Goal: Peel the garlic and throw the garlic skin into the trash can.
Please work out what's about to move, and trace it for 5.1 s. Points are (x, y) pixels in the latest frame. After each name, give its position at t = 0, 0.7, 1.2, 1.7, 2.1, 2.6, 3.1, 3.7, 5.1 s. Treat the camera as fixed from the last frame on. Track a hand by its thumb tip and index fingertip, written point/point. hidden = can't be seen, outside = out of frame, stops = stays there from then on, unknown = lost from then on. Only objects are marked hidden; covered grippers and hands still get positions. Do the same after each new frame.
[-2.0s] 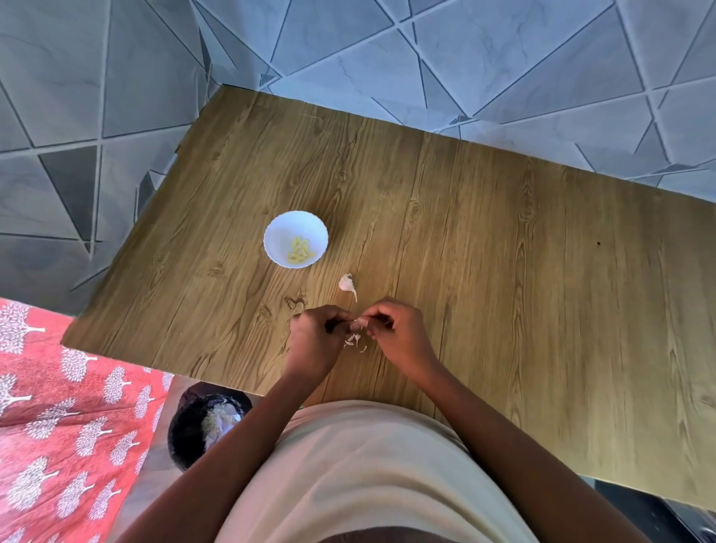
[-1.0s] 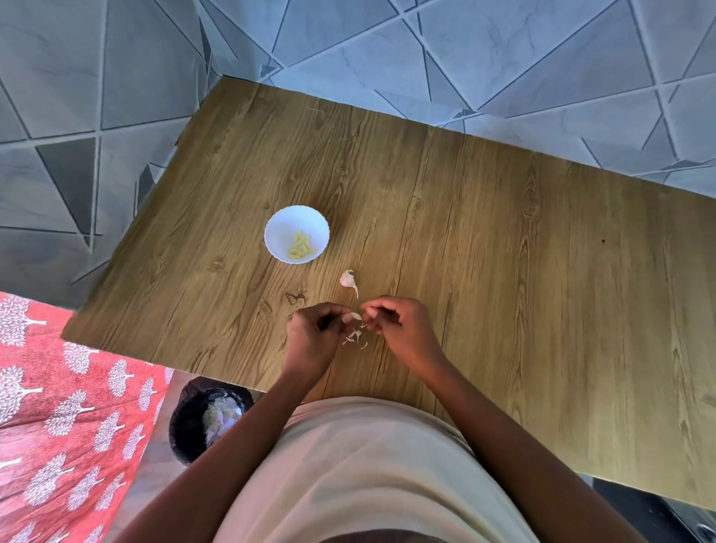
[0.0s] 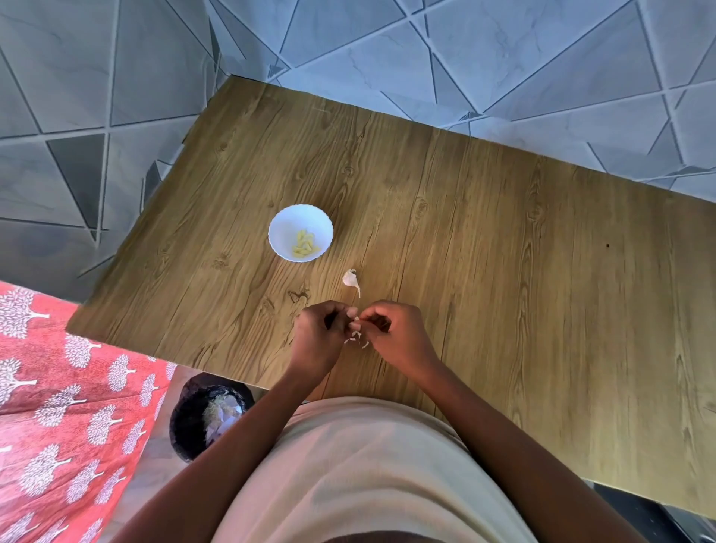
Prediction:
slender garlic clove: (356, 319) (355, 309) (353, 308) (356, 306) (362, 305) (318, 299) (308, 299) stops
bunch of thin garlic skin strips: (356, 339) (356, 339) (356, 339) (356, 339) (356, 339) (356, 339) (356, 339) hidden (310, 356)
left hand: (349, 312)/(355, 322) (350, 313)/(350, 303) (346, 314)/(346, 300) (346, 313)/(348, 301) (338, 310)/(341, 302) (319, 341)/(334, 332) (323, 353)/(344, 337) (310, 353)/(318, 332) (301, 309)/(348, 302)
right hand: (358, 323)/(357, 323) (362, 313)/(360, 312) (360, 315)/(359, 313) (364, 311)/(357, 314) (371, 312)/(365, 316) (332, 302)/(330, 303) (385, 327)/(378, 308) (357, 363)/(339, 341) (317, 350)/(305, 340)

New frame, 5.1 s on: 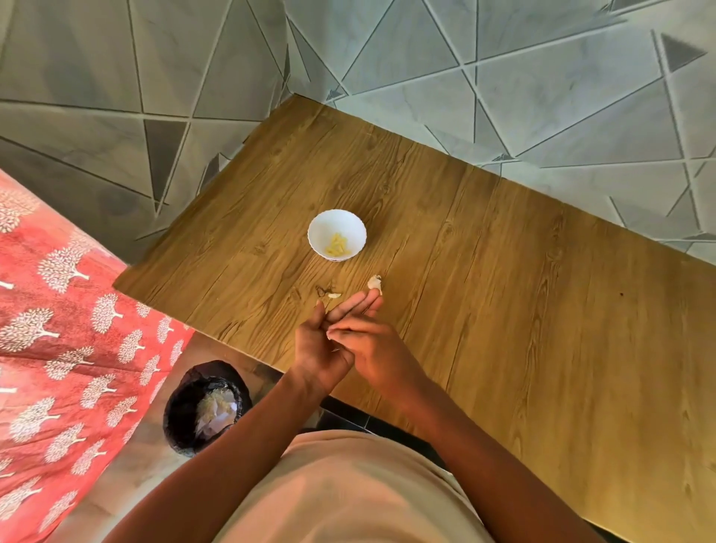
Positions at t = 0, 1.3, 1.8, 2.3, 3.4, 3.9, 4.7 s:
bunch of thin garlic skin strips: (333, 341) (299, 339) (285, 352) (275, 351) (274, 355) (262, 377) (184, 426)
left hand: (328, 301)/(374, 300) (290, 297)/(329, 294) (271, 312)/(313, 302) (261, 313)/(301, 302) (260, 313)/(302, 308) (240, 339)/(281, 322) (153, 415)/(179, 393)
right hand: (341, 336)/(330, 327) (363, 347)/(362, 332) (361, 338)/(355, 338) (346, 335)/(344, 335) (330, 337)/(325, 335) (321, 342)/(317, 341) (175, 408)/(162, 411)

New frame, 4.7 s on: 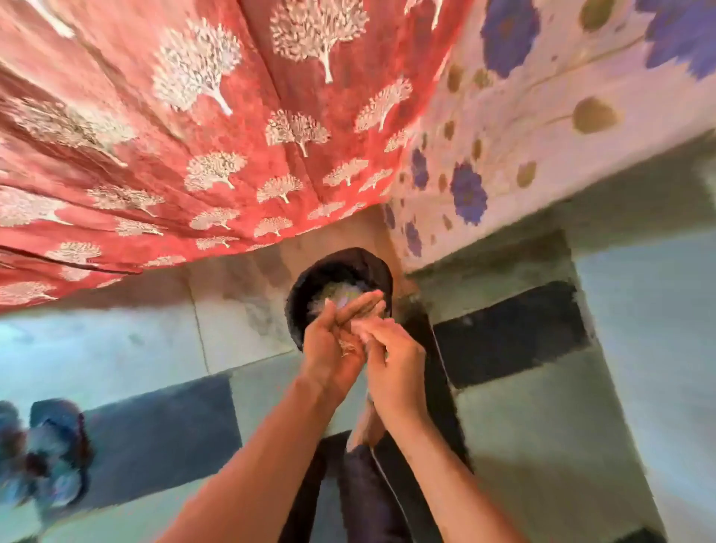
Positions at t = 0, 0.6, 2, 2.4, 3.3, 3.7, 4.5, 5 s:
bunch of thin garlic skin strips: (347, 350) (352, 300) hidden hidden hidden hidden hidden hidden
left hand: (330, 303)/(371, 303) (314, 288)/(342, 296) outside outside outside outside outside outside
right hand: (371, 334)/(355, 323) (329, 311)/(325, 303) outside outside outside outside unknown

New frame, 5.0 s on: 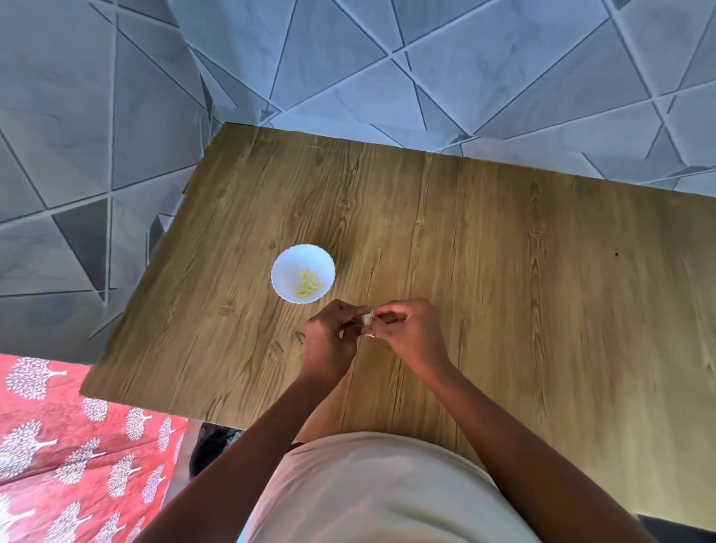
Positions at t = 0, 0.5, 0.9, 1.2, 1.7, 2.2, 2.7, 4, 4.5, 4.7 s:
small garlic clove: hidden hidden (383, 323) (380, 334) (377, 342) (377, 342) (377, 342) (375, 338) (377, 340) (366, 340)
left hand: (351, 329)/(362, 306) (358, 333)/(369, 309) (351, 319)/(357, 302) (347, 337)/(341, 316) (349, 342)/(344, 322) (345, 339)/(342, 323) (347, 344)/(348, 331) (367, 339)/(373, 336) (357, 338)/(368, 338) (343, 340)/(355, 337)
right hand: (366, 323)/(372, 313) (370, 329)/(378, 313) (382, 323)/(381, 317) (386, 335)/(379, 336) (379, 338)/(381, 341) (376, 341)/(380, 337) (374, 344)/(378, 342) (380, 337)/(375, 342) (382, 342)/(379, 347) (379, 356)/(374, 357)

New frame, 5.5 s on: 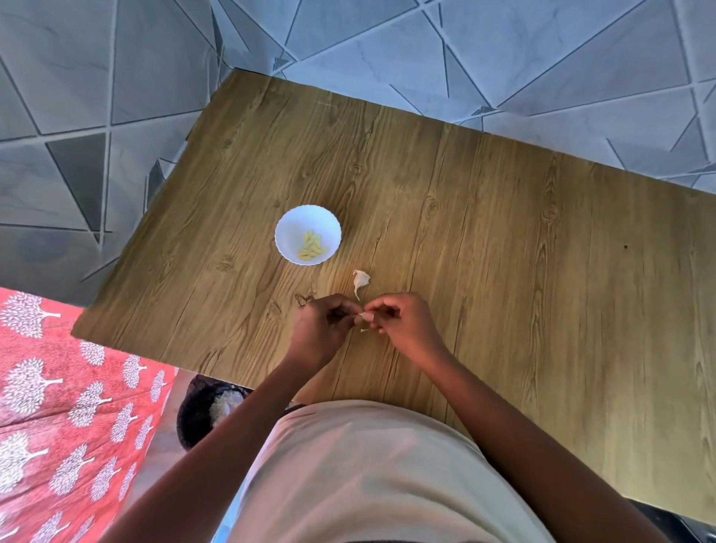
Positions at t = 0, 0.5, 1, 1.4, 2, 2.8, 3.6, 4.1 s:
right hand: (364, 315)/(363, 312) (382, 324)/(372, 323) (375, 323)/(365, 322) (365, 323)/(365, 325) (373, 323)/(367, 321) (385, 326)/(378, 321) (374, 315)/(367, 315) (370, 316)/(368, 315)

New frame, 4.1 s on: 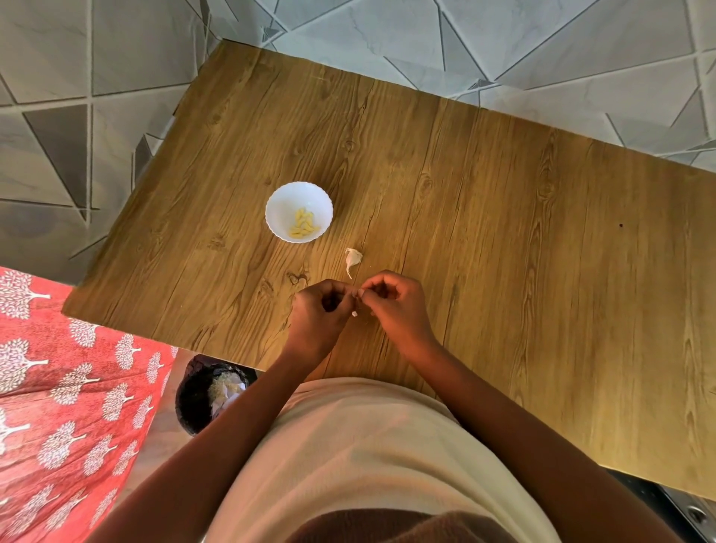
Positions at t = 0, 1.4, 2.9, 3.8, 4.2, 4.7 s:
small garlic clove: (357, 293) (302, 282) stops
bunch of small garlic skin flakes: (355, 313) hidden hidden hidden (277, 400) (146, 443)
left hand: (352, 295)/(355, 296) (303, 324)/(312, 315) (308, 324)/(310, 308) (314, 329)/(332, 316) (255, 352)/(289, 331) (129, 419)/(158, 388)
right hand: (361, 293)/(359, 292) (308, 279)/(306, 284) (359, 335)/(355, 320) (365, 344)/(354, 336) (286, 377)/(269, 377) (153, 417)/(133, 422)

